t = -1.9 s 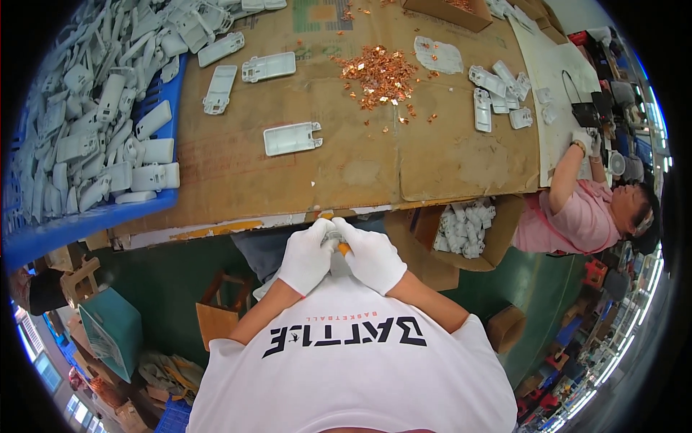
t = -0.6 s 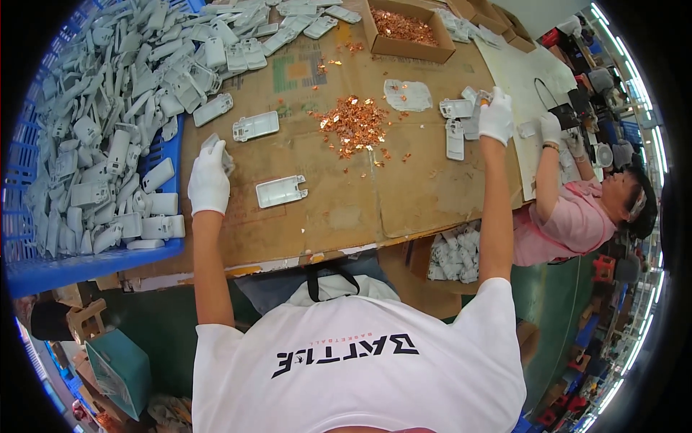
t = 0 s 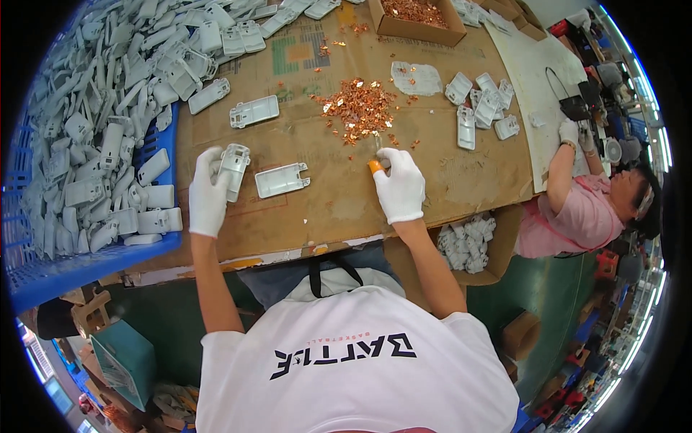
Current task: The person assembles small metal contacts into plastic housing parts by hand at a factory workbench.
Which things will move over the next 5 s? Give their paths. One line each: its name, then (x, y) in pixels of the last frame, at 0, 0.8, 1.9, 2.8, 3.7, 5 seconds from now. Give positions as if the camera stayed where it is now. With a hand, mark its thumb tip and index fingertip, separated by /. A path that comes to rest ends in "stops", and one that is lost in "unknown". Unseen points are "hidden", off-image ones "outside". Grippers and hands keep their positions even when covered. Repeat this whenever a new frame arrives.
white plastic housing: (231, 171) (322, 239) (341, 274) (351, 257) (381, 196) hidden
white plastic housing: (254, 111) (254, 111) (254, 111) (254, 111) (254, 111) (249, 155)
left hand: (225, 175)/(220, 149) (322, 238)/(316, 215) (337, 271)/(337, 263) (349, 257)/(345, 228) (382, 200)/(370, 158) (247, 153)/(230, 135)
right hand: (376, 168)/(381, 160) (332, 228)/(328, 215) (346, 280)/(342, 265) (362, 259)/(351, 249) (377, 223)/(386, 182) (404, 108)/(401, 99)

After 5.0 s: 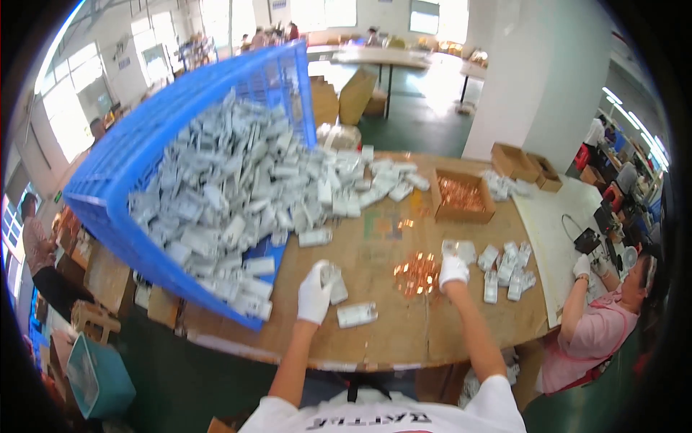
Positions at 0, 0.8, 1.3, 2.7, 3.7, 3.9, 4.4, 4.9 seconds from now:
white plastic housing: (334, 284) (378, 338) (377, 385) (374, 394) stops
left hand: (333, 281)/(325, 265) (375, 344)/(376, 324) (372, 386)/(377, 373) (372, 395)/(374, 378) (377, 406)/(378, 390) (379, 406)/(378, 389) stops
right hand: (448, 271)/(447, 264) (380, 337)/(385, 329) (381, 382)/(381, 378) (390, 402)/(377, 390) (382, 405)/(378, 400) (382, 405)/(380, 402) (389, 409)/(380, 401) (383, 402)/(385, 401)

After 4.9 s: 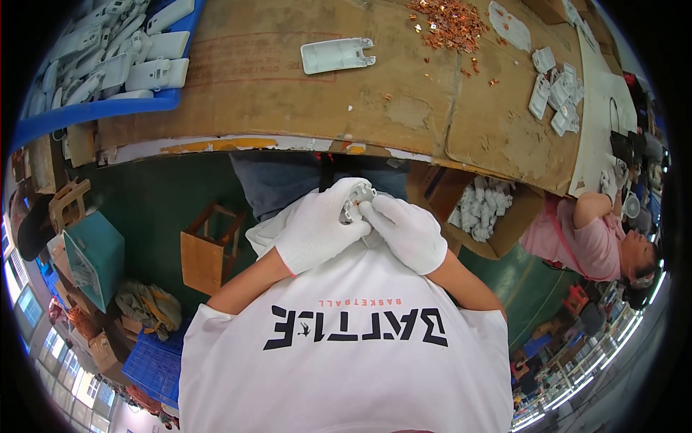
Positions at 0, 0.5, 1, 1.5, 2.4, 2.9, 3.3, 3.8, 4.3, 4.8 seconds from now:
white plastic housing: (359, 209) (364, 211) (363, 208) (363, 206) (370, 193) (344, 154) (261, 151) hidden hidden hidden
left hand: (366, 222)/(366, 189) (358, 206)/(366, 192) (356, 203)/(365, 194) (359, 203)/(368, 194) (360, 188)/(372, 170) (338, 160)/(341, 131) (258, 151)/(247, 132) (207, 186)/(207, 176) (212, 194)/(213, 187) (209, 190)/(212, 184)
right hand: (370, 220)/(372, 215) (376, 223)/(374, 214) (373, 224)/(372, 218) (378, 229)/(371, 212) (378, 197)/(373, 161) (355, 158)/(351, 149) (285, 159)/(264, 158) (224, 201)/(217, 196) (226, 198)/(222, 195) (223, 193)/(223, 189)

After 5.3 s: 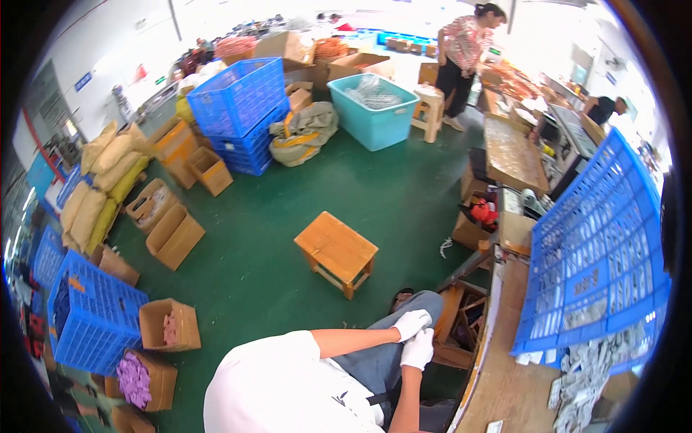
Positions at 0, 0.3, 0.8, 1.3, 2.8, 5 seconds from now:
left hand: (428, 323)/(428, 323) (421, 333)/(421, 335) (420, 352)/(421, 354) (429, 368)/(433, 371) (443, 359)/(441, 374) (543, 408)/(538, 411)
right hand: (415, 333)/(418, 331) (406, 340)/(411, 339) (406, 357)/(408, 357) (419, 373)/(427, 369) (415, 377)/(431, 368) outside

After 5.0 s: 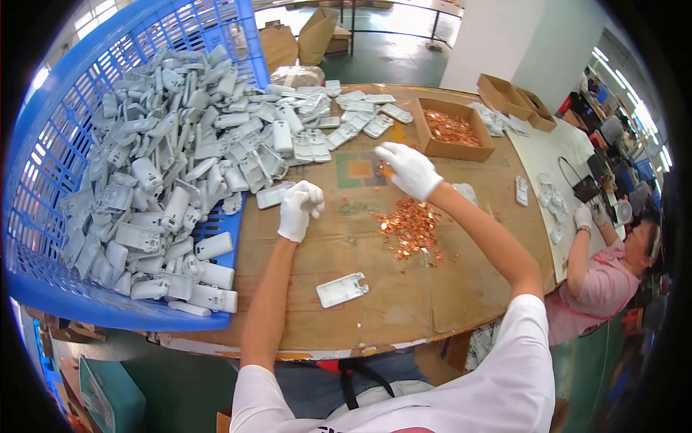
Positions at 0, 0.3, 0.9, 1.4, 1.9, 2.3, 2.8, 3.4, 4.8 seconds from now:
white plastic housing: (343, 135) (343, 142) (303, 174) (317, 182) (313, 178) (318, 178) (323, 181) (313, 176) (299, 188)
left hand: (306, 195)/(312, 200) (308, 178)/(322, 192) (314, 179)/(309, 164) (330, 189)/(317, 161) (326, 182)/(314, 162) (325, 182)/(316, 165) (324, 178)/(322, 176) (312, 173)/(311, 173) (300, 186)/(301, 178)
right hand: (390, 172)/(381, 153) (352, 141)/(353, 142) (350, 188)/(351, 177) (352, 188)/(350, 185) (321, 177)/(321, 171) (328, 176)/(322, 172) (338, 179)/(327, 170) (329, 177)/(319, 154) (308, 200)/(308, 195)

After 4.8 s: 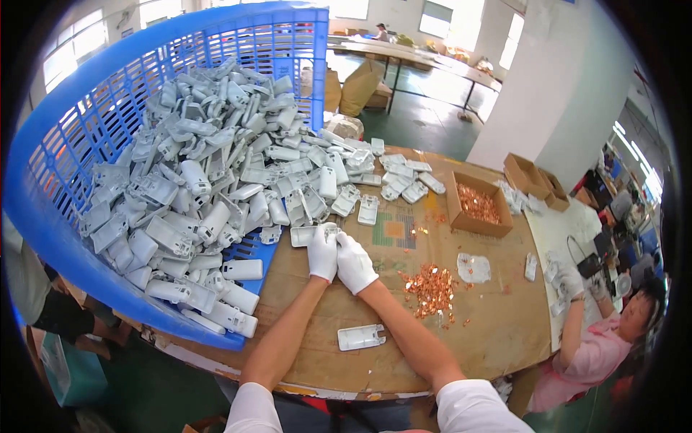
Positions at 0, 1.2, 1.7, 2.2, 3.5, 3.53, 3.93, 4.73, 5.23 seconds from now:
white plastic housing: (333, 236) (334, 240) (411, 216) (520, 272) hidden hidden hidden hidden hidden
white plastic housing: (304, 235) (304, 235) (304, 235) (340, 251) (331, 256) (331, 255) (326, 261) (331, 267) (332, 266)
left hand: (332, 234)/(333, 227) (333, 232)/(337, 233) (320, 230)/(318, 216) (339, 256)/(332, 252) (338, 248)/(332, 233) (338, 249)/(333, 234) (334, 249)/(325, 234) (335, 257)/(330, 241) (336, 258)/(328, 240)
right hand: (337, 249)/(339, 245) (334, 257)/(333, 246) (414, 230)/(408, 213) (498, 262)/(502, 254) (350, 245)/(351, 238) (347, 245)/(347, 239) (333, 246)/(333, 242) stops

